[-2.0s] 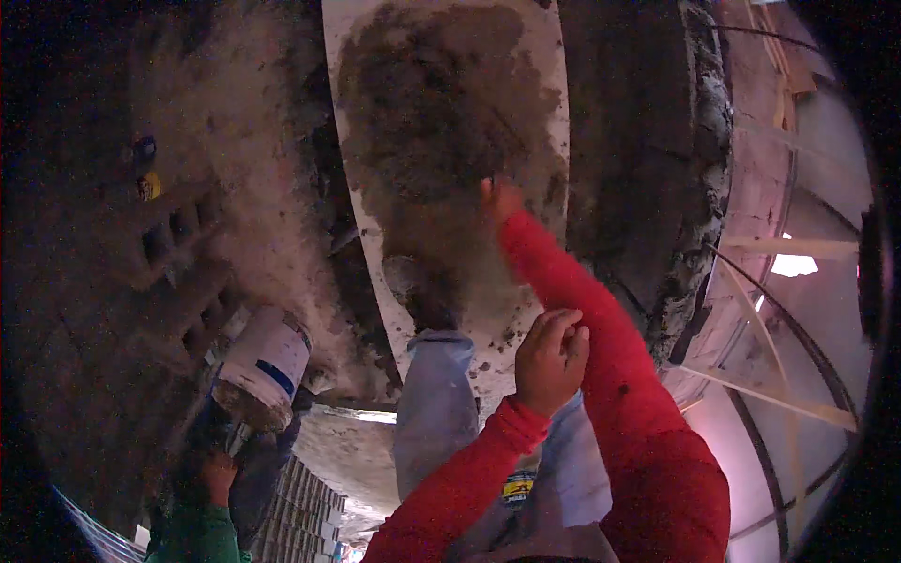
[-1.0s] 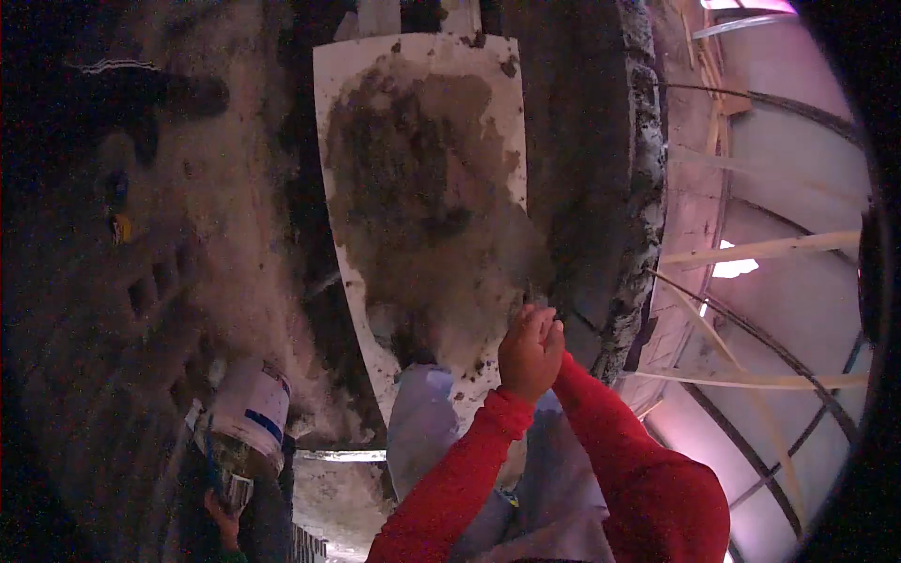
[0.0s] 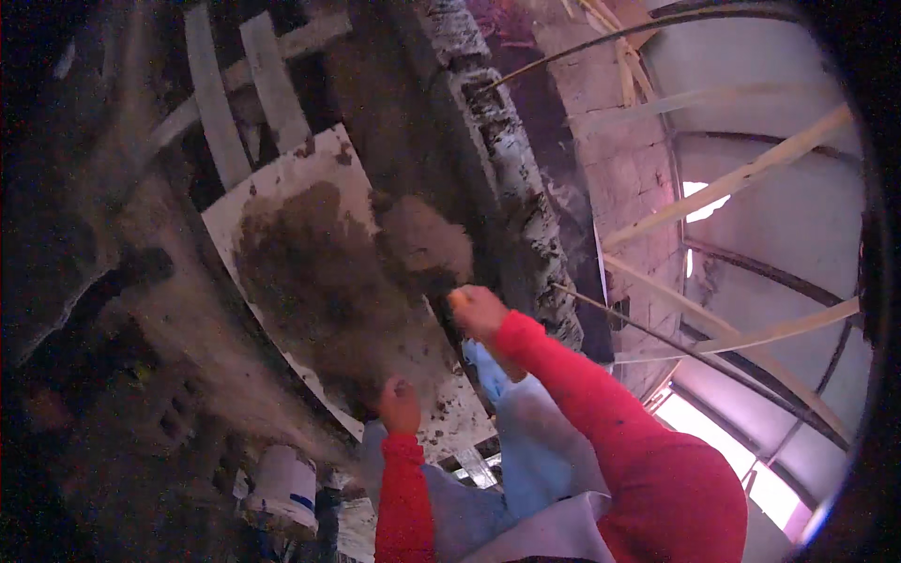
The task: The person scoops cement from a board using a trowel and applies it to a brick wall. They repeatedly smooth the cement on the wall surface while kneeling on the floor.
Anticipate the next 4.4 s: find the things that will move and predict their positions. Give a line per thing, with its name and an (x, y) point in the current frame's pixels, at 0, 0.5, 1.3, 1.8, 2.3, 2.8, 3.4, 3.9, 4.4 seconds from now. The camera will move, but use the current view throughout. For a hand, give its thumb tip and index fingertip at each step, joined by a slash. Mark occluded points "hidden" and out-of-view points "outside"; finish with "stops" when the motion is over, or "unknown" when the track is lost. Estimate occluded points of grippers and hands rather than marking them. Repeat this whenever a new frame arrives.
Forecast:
metal trowel with wooden handle: (445, 281) (528, 167) (473, 174) (499, 166) (532, 175) (500, 214) (525, 278) (523, 282) (442, 323)
left hand: (410, 384)/(404, 379) (426, 383)/(416, 373) (431, 375)/(421, 367) (431, 371)/(422, 365) (432, 372)/(425, 365) (433, 370)/(425, 366) (431, 372)/(423, 365) (431, 374)/(424, 367) (410, 359)/(406, 356)
right hand: (453, 302)/(458, 309) (531, 188)/(538, 185) (460, 188)/(475, 185) (490, 168)/(490, 174) (543, 174)/(533, 181) (485, 232)/(491, 225) (513, 296)/(514, 293) (522, 290)/(517, 295) (447, 353)/(450, 353)

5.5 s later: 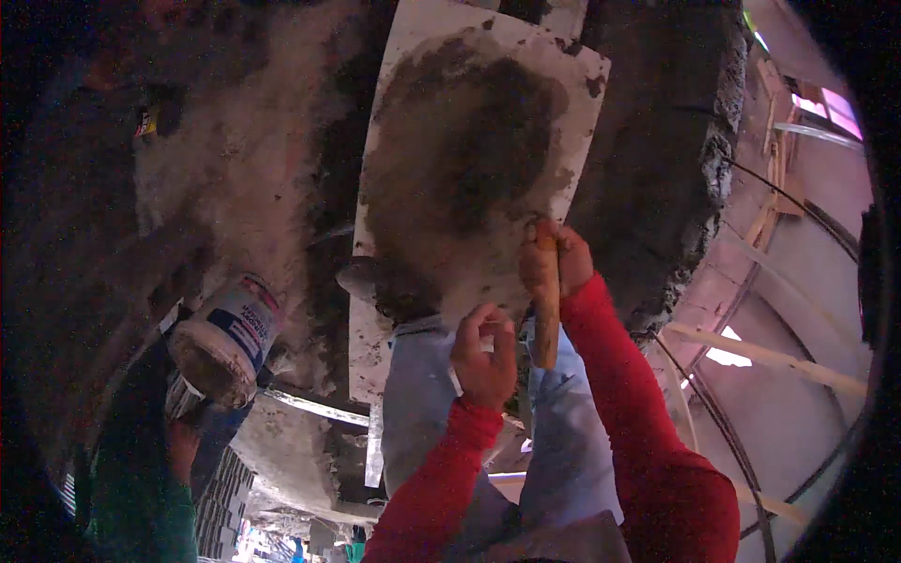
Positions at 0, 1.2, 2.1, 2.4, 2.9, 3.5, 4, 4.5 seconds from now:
metal trowel with wooden handle: (536, 225) (554, 222) (527, 165) (544, 203) (690, 197) (720, 156) (695, 143) (631, 181)
left hand: (506, 326)/(492, 309) (555, 316)/(540, 300) (552, 302)/(542, 283) (545, 276)/(526, 262) (590, 283)/(579, 265) (602, 278)/(597, 252) (619, 290)/(613, 267) (629, 285)/(617, 267)
right hand: (548, 225)/(535, 234) (555, 235)/(550, 238) (514, 182)/(512, 186) (536, 223)/(535, 229) (682, 210)/(673, 223) (707, 157)/(715, 168) (686, 138)/(680, 145) (623, 185)/(629, 185)

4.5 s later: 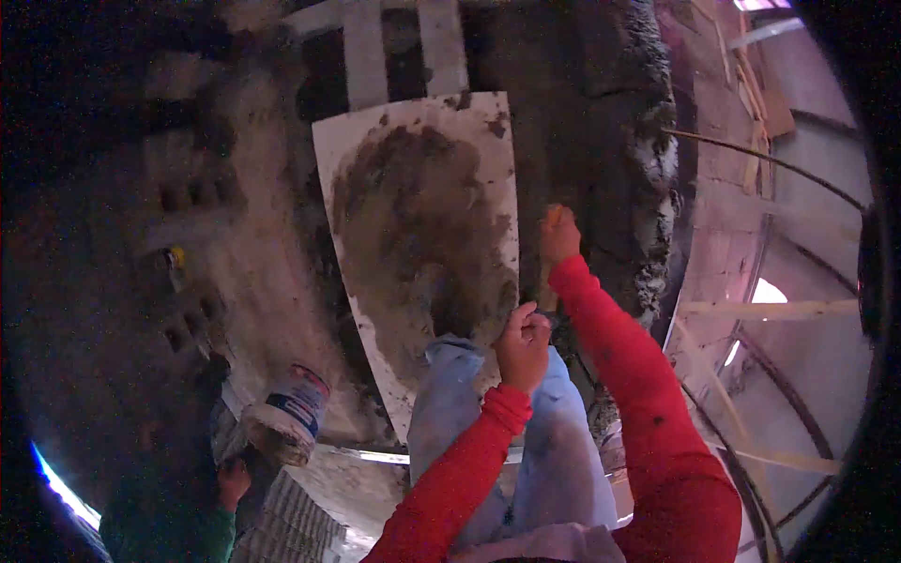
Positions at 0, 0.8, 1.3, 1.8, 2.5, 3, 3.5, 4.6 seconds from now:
metal trowel with wooden handle: (553, 205) (464, 181) (525, 201) (504, 284) (446, 283) (628, 277) (672, 188) (662, 272)
left hand: (546, 321)/(534, 306) (468, 354)/(463, 343) (466, 348)/(456, 338) (478, 344)/(468, 335) (480, 347)/(470, 338) (501, 333)/(492, 321) (520, 339)/(513, 329) (427, 417)/(423, 412)
right hand: (543, 215)/(554, 209) (467, 189)/(461, 163) (532, 209)/(525, 188) (502, 310)/(504, 304) (447, 299)/(449, 295) (627, 299)/(626, 305) (665, 204)/(670, 204) (663, 280)/(650, 290)

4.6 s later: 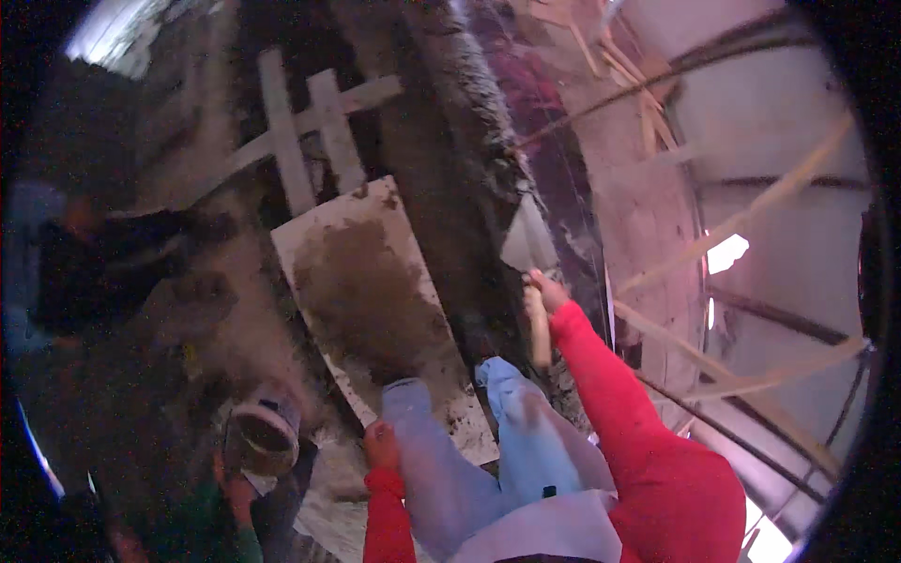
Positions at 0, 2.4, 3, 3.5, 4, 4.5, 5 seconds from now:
metal trowel with wooden handle: (531, 265) hidden hidden hidden (537, 295) (533, 306) (523, 350)
left hand: (382, 424)/(381, 422) (477, 522)/(469, 518) (518, 505)/(522, 501) (499, 523)/(497, 520) (500, 536)/(498, 534) (492, 540)/(486, 541) (474, 547)/(470, 547)
right hand: (533, 270)/(526, 282) (476, 354)/(471, 348) (449, 368)/(449, 358) (466, 347)/(471, 338) (514, 305)/(518, 301) (521, 316)/(516, 314) (528, 360)/(513, 354)

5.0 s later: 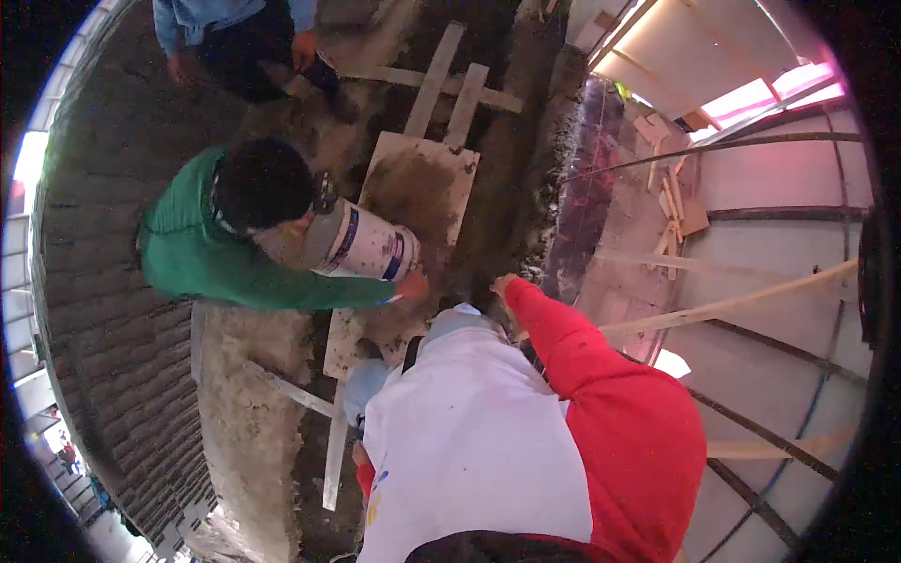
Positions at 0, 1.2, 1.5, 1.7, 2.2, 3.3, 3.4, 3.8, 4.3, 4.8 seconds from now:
metal trowel with wooden handle: (501, 290) (500, 288) (495, 326) (497, 346) (490, 353) (477, 303) (470, 309) (445, 309) (426, 263) (421, 283)
left hand: (365, 430)/(360, 431) (304, 400)/(305, 397) (285, 368)/(287, 364) (278, 373)/(280, 371) (282, 389)/(284, 390) (332, 344)/(326, 337) (347, 344)/(341, 334) (356, 353)/(352, 344) (362, 349)/(357, 340) (362, 342)/(356, 334)
right hand: (501, 297)/(493, 290) (495, 299)/(501, 299) (487, 327)/(491, 330) (488, 352)/(494, 356) (477, 365)/(483, 363) (466, 314)/(463, 321) (458, 319)/(456, 324) (435, 313)/(436, 318) (414, 269)/(421, 269) (414, 290)/(418, 287)

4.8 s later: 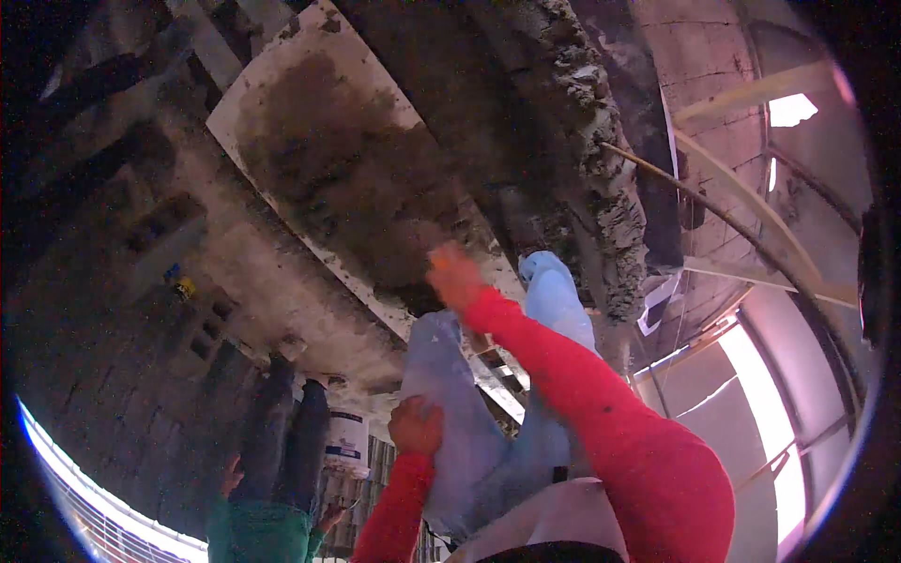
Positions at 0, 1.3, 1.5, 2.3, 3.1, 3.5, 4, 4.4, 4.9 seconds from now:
metal trowel with wooden handle: (436, 253) (477, 199) (426, 176) (478, 296) (423, 261) (428, 193) (534, 234) (582, 178) (304, 43)
left hand: (438, 409)/(425, 403) (434, 422)/(426, 416) (437, 422)/(428, 416) (442, 421)/(433, 414) (450, 419)/(440, 411) (445, 414)/(436, 411) (414, 394)/(406, 387) (382, 392)/(376, 384) (401, 398)/(406, 393)
right hand: (436, 274)/(438, 262) (468, 213)/(475, 216) (428, 185)/(435, 190) (478, 328)/(480, 323) (421, 289)/(426, 279) (437, 217)/(437, 200) (539, 258)/(553, 258) (605, 227)/(627, 208) (347, 25)/(355, 16)

